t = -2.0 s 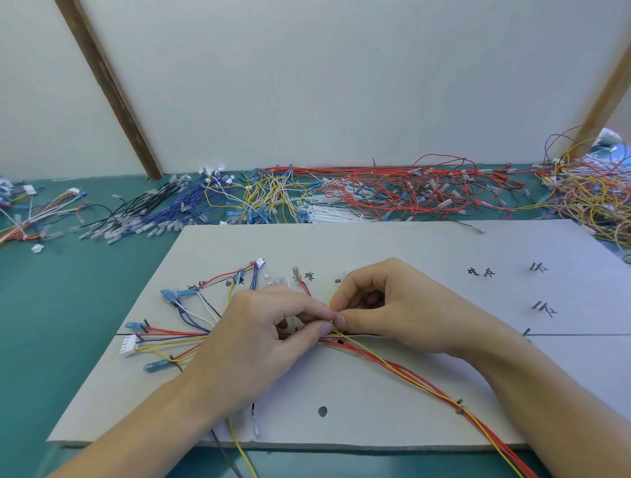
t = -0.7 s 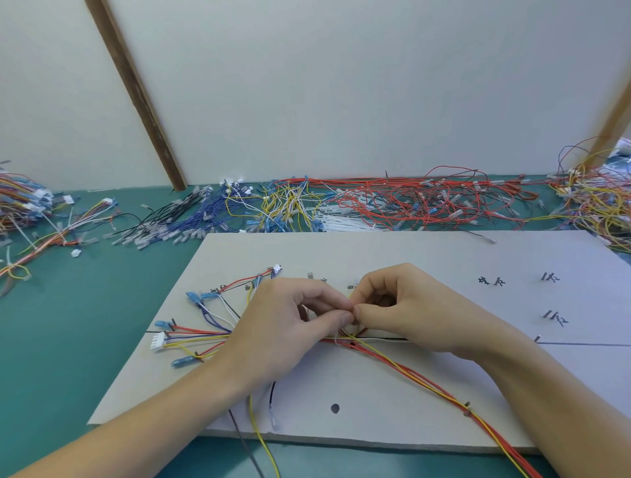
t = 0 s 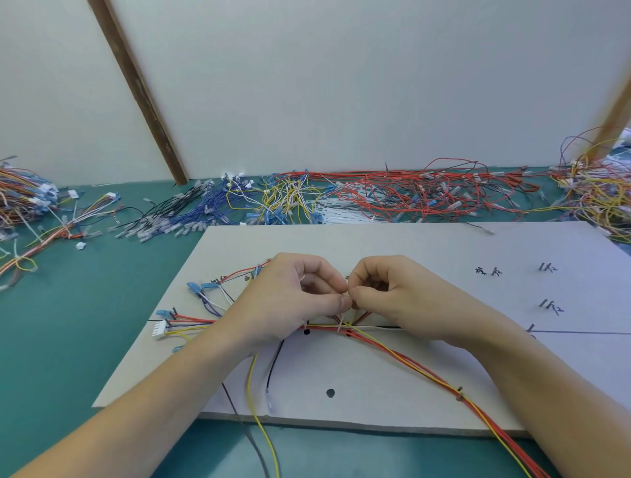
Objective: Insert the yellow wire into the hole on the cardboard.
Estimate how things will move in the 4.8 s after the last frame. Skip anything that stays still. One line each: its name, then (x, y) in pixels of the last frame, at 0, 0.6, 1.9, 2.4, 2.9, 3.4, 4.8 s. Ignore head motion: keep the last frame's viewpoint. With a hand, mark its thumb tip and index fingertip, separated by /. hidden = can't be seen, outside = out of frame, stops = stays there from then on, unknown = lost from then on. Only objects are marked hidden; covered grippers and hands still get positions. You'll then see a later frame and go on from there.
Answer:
white cable tie: (341, 321) (344, 322) (346, 324) (344, 322) (344, 320) (343, 320) (341, 304)
left hand: (351, 304)/(343, 294) (349, 306)/(344, 295) (346, 309)/(336, 303) (349, 315)/(339, 309) (345, 320)/(339, 313) (344, 322)/(341, 316) (344, 324)/(333, 321)

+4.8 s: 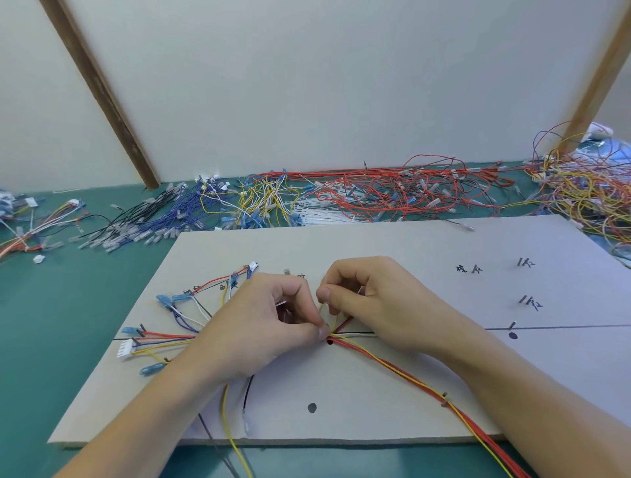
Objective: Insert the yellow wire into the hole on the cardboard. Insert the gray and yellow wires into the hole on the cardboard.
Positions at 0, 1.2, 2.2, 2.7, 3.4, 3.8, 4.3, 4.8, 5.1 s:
white cable tie: hidden hidden hidden hidden hidden hidden hidden (363, 130) (339, 246)
left hand: (325, 333)/(313, 330) (321, 329)/(322, 329) (323, 330)/(305, 326) (316, 318)/(318, 298) (204, 411)/(213, 415) (174, 423)/(215, 429) (185, 418)/(217, 426) (186, 448)/(242, 421) (215, 449)/(231, 424)
right hand: (323, 291)/(327, 305) (323, 292)/(332, 308) (321, 288)/(325, 304) (362, 244)/(353, 259) (349, 223)/(338, 226) (338, 208)/(334, 202) (332, 195)/(327, 197) (366, 131)/(356, 126) (337, 247)/(321, 257)

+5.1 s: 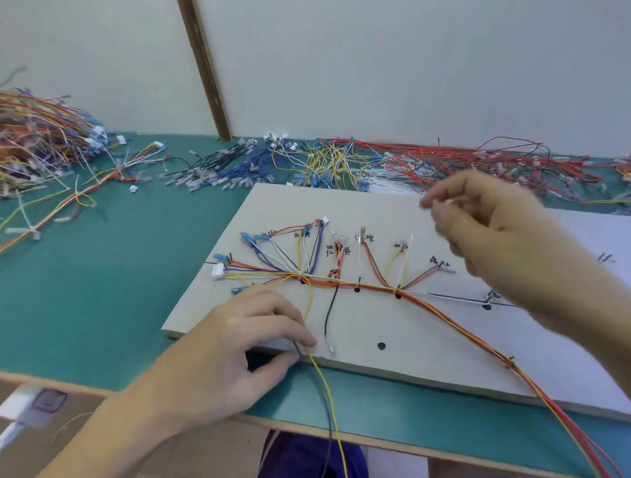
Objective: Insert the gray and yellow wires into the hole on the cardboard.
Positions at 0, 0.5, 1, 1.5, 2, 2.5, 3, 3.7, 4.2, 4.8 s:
white cable tie: (439, 203) (367, 382) (455, 356) (495, 347) (490, 352) (496, 355) (557, 229) (412, 276) (405, 287) (406, 287)
yellow and gray wire pair: (308, 357) (331, 369) (385, 345) (402, 331) (397, 338) (410, 349) (410, 335) (407, 337) stops
left hand: (296, 361)/(314, 342) (331, 352)/(326, 350) (347, 349)/(353, 338) (346, 359)/(364, 294) (356, 333)/(369, 297) (391, 344)/(398, 340) (389, 337)/(392, 336) (394, 340)/(398, 331) (393, 336)/(395, 321) (393, 335)/(395, 331)
right hand: (434, 204)/(420, 210) (320, 392)/(347, 382) (413, 356)/(404, 369) (466, 339)/(429, 333) (460, 344)/(428, 339) (460, 351)/(432, 349) (539, 236)/(491, 236) (410, 276)/(402, 277) (409, 273)/(398, 266) (407, 268)/(405, 281)

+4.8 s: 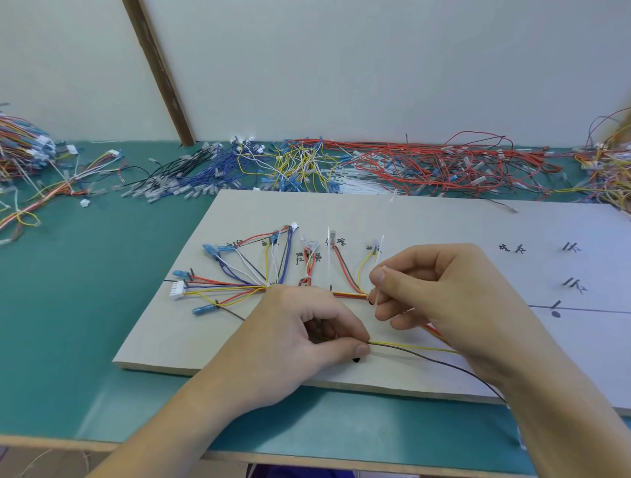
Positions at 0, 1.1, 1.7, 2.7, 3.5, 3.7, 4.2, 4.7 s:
white cable tie: (377, 294) (362, 360) (362, 361) (362, 364) (365, 359) (359, 356) (358, 359) (359, 363)
yellow and gray wire pair: (380, 343) (358, 343) (361, 339) (356, 342) (373, 343) (369, 345) (370, 340) (384, 354)
left hand: (366, 347)/(367, 343) (357, 356)/(365, 342) (356, 343)/(362, 324) (345, 338)/(349, 336) (347, 337)/(357, 333) (343, 338)/(356, 335) (340, 331)/(353, 328) (348, 338)/(360, 342)
right hand: (376, 273)/(376, 288) (369, 332)/(360, 330) (363, 330)/(362, 328) (360, 337)/(356, 333) (365, 327)/(367, 326) (361, 327)/(367, 326) (362, 328)/(368, 330) (360, 337)/(368, 332)

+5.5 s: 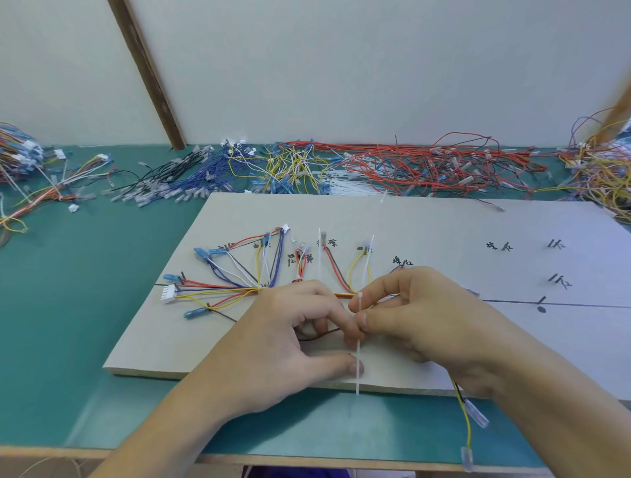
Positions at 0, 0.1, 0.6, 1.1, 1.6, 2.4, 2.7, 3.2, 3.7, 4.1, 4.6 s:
white cable tie: (358, 345) (359, 337) (344, 315) (349, 311) (349, 307) (351, 309) (351, 309) (347, 308) (348, 307) (349, 309) (351, 313)
yellow and gray wire pair: (361, 333) (360, 333) (348, 328) (338, 328) (347, 324) (348, 325) (348, 325) (353, 321) (351, 326) (355, 330) (370, 329)
left hand: (360, 365)/(358, 341) (365, 353)/(359, 342) (348, 316)/(321, 275) (342, 303)/(326, 286) (341, 312)/(354, 300) (338, 314)/(357, 299) (340, 314)/(355, 301) (339, 311)/(346, 298) (345, 309)/(345, 294) (348, 313)/(348, 297) (349, 314)/(346, 304)
right hand: (358, 319)/(356, 315) (359, 320)/(356, 316) (351, 305)/(348, 314) (350, 307)/(347, 310) (350, 308)/(341, 308) (357, 308)/(348, 304) (356, 309)/(344, 303) (355, 294)/(341, 300) (347, 302)/(348, 309) (349, 307)/(343, 310) (357, 297)/(352, 316)

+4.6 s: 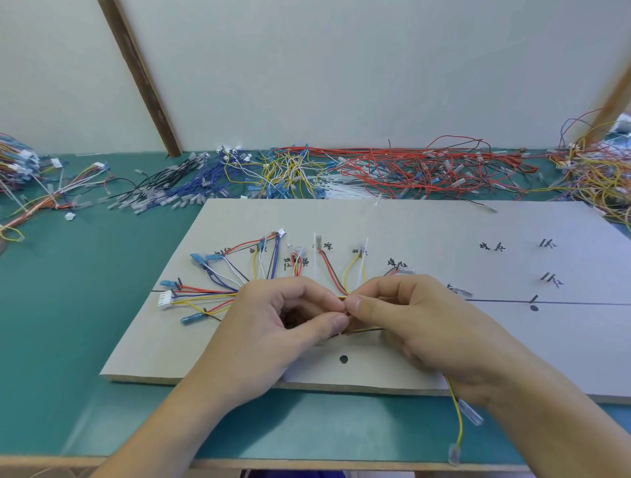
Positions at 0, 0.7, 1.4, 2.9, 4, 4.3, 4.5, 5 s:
white cable tie: (346, 315) (347, 326) (346, 331) (351, 317) (354, 303) (356, 303) (357, 303) (358, 315)
yellow and gray wire pair: (365, 330) (352, 329) (349, 332) (368, 335) (370, 342) (372, 346) stops
left hand: (344, 316)/(341, 306) (350, 313)/(346, 301) (345, 324)/(340, 308) (349, 315)/(349, 331) (352, 327)/(347, 344) (355, 332)/(349, 346) (355, 331)/(350, 344) (358, 335)/(349, 344)
right hand: (351, 299)/(347, 318) (347, 305)/(347, 321) (349, 302)/(349, 319) (352, 281)/(354, 300) (357, 259)/(356, 275) (357, 262)/(357, 276) (359, 265)/(357, 282) (356, 283)/(361, 296)

